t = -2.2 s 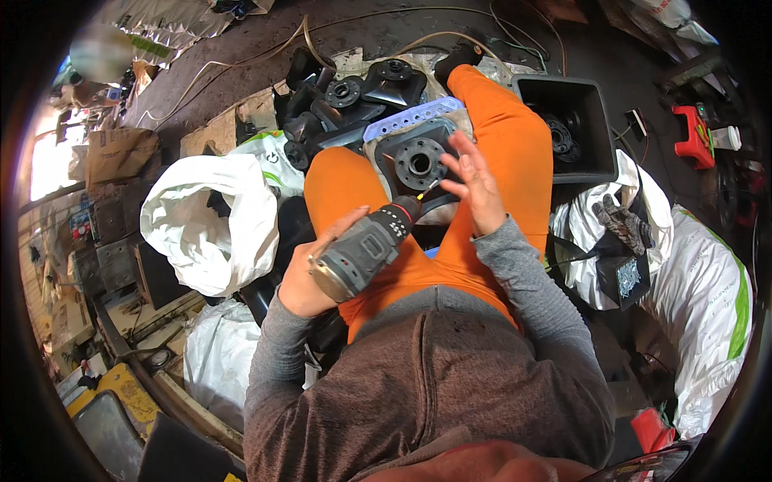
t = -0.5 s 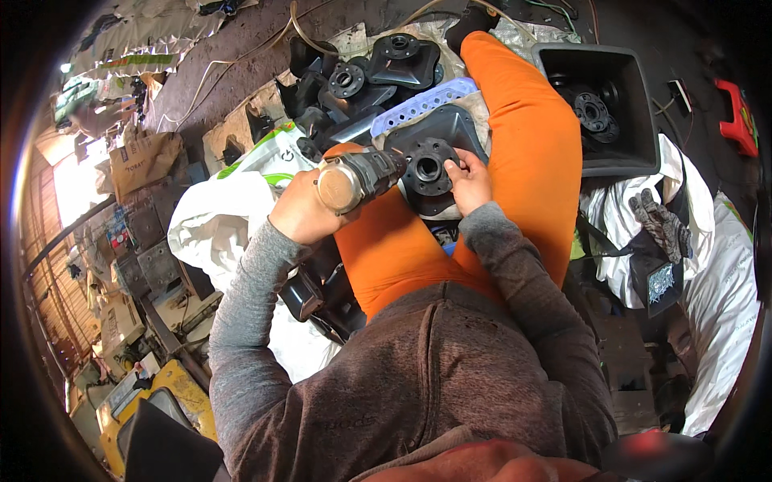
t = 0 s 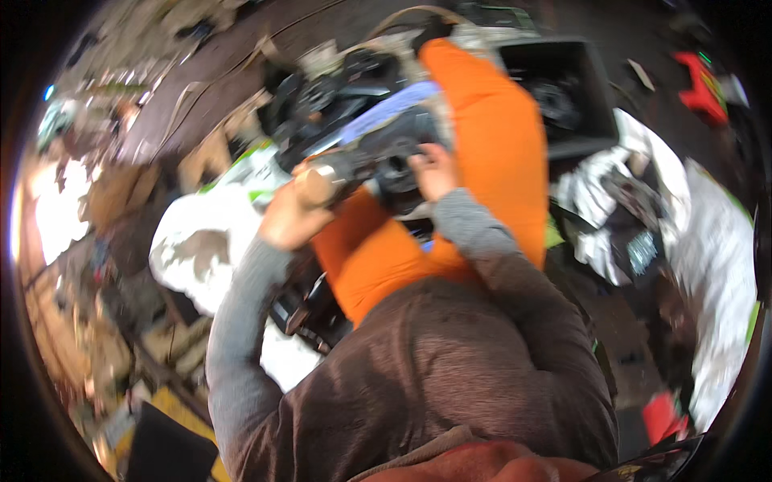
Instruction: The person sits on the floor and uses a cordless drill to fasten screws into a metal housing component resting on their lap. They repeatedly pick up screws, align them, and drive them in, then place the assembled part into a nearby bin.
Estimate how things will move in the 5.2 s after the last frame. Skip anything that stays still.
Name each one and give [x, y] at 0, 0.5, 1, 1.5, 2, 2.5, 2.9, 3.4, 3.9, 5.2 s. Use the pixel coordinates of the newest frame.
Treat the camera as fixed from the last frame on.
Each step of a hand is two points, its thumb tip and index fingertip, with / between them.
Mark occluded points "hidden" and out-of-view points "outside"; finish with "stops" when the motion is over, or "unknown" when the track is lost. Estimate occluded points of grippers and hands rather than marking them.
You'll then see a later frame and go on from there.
grey cordless drill: [334, 176] [365, 267] [372, 260] [373, 259] [372, 258] [343, 281] [348, 269] [336, 265] [341, 276] [323, 266]
handful of silver screws: hidden hidden hidden [643, 248] [650, 259] [558, 208] [446, 193] [435, 211] [433, 214] hidden
left hand: [337, 207]/[331, 178] [362, 282]/[361, 246] [368, 278]/[365, 243] [368, 275]/[367, 241] [366, 273]/[368, 241] [361, 290]/[356, 265] [361, 289]/[354, 253] [347, 283]/[342, 249] [347, 294]/[341, 256] [332, 293]/[326, 257]
right hand: [411, 159]/[416, 149] [517, 173]/[524, 153] [630, 240]/[642, 234] [649, 239]/[650, 238] [659, 251]/[660, 243] [574, 188]/[557, 167] [452, 164]/[425, 160] [429, 189]/[407, 177] [424, 190]/[412, 187] [419, 214]/[408, 222]

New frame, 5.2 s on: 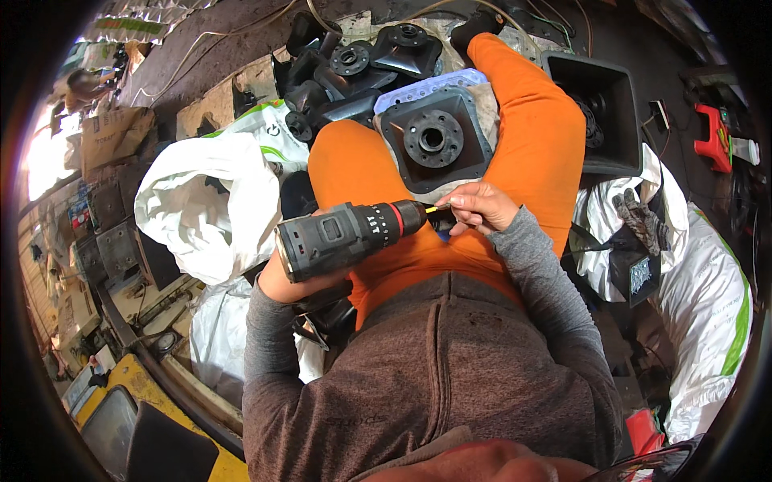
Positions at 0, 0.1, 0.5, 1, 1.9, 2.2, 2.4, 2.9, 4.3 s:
grey cordless drill: [344, 236] [343, 236] [344, 249] [351, 195] [383, 189] [382, 185] [377, 188] [392, 253] [364, 234]
handful of silver screws: hidden hidden hidden hidden hidden hidden hidden [473, 203] [454, 210]
left hand: [347, 268]/[351, 225] [349, 266]/[352, 226] [349, 270]/[354, 235] [354, 231]/[355, 188] [372, 219]/[389, 177] [377, 210]/[386, 173] [374, 221]/[382, 180] [396, 279]/[404, 232] [369, 270]/[375, 226]
right hand: [452, 197]/[437, 203] [452, 197]/[437, 205] [448, 202]/[436, 217] [458, 169]/[447, 170] [444, 162]/[434, 171] [444, 162]/[436, 170] [448, 157]/[439, 164] [476, 175]/[451, 167] [451, 188]/[438, 184]

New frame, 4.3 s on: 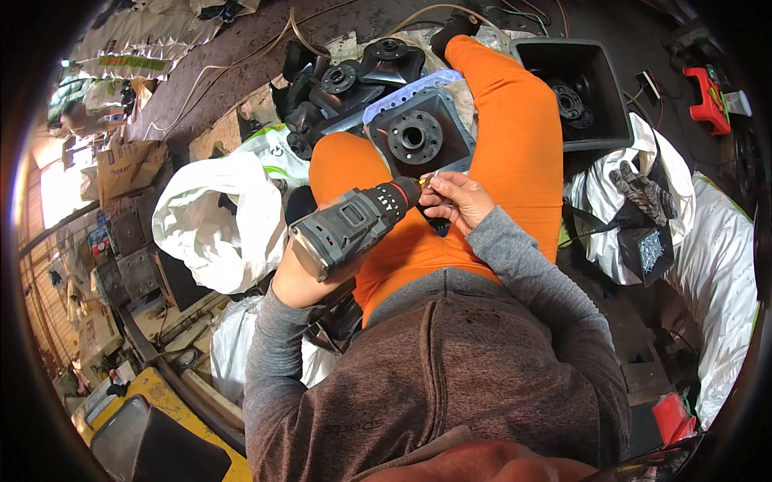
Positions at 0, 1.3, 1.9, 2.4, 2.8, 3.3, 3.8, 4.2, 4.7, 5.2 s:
grey cordless drill: [350, 225] [372, 178] [387, 180] [360, 175] [378, 236] [352, 228] [346, 216] [369, 222] [358, 149] [370, 150]
handful of silver screws: [443, 202] hidden hidden hidden [456, 195] [461, 191] [445, 196] [435, 190] hidden hidden
left hand: [358, 259]/[359, 216] [377, 201]/[378, 164] [388, 194]/[403, 151] [384, 205]/[381, 169] [387, 266]/[390, 219] [363, 260]/[368, 217] [358, 247]/[360, 205] [365, 234]/[367, 177] [366, 170]/[364, 139] [371, 158]/[384, 123]
right hand: [436, 180]/[425, 179] [435, 163]/[427, 167] [425, 165]/[418, 173] [437, 157]/[430, 160] [452, 170]/[435, 160] [460, 166]/[442, 164] [438, 161]/[428, 167] [430, 156]/[418, 164] [434, 151]/[435, 158] [429, 154]/[426, 154]

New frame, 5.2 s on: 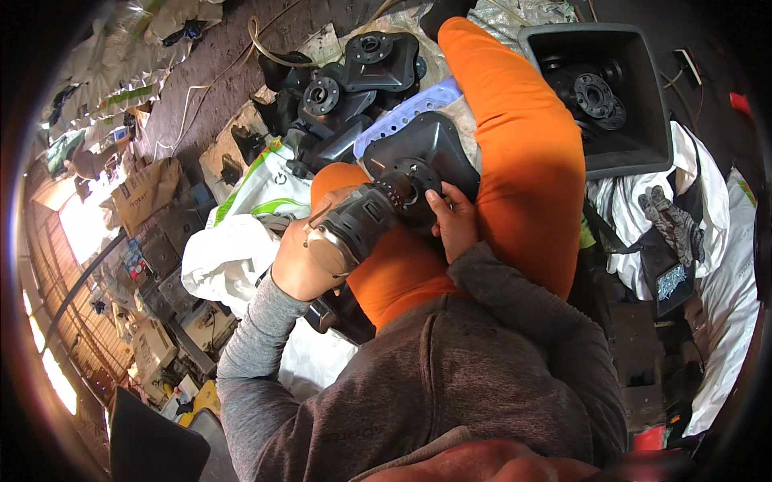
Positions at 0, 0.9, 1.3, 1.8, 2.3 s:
grey cordless drill: [357, 223] [413, 293] [388, 291] stops
black square housing with round flange: [416, 172] [373, 135] [321, 115] [334, 120] [334, 120]
left hand: [356, 250]/[361, 207] [386, 316]/[384, 287] [269, 231]/[260, 228] [252, 232]/[246, 231] [285, 268]/[259, 253]
right hand: [429, 192]/[427, 186] [398, 130]/[405, 117] [337, 91]/[343, 91] [441, 133]/[433, 125] [600, 131]/[597, 118]

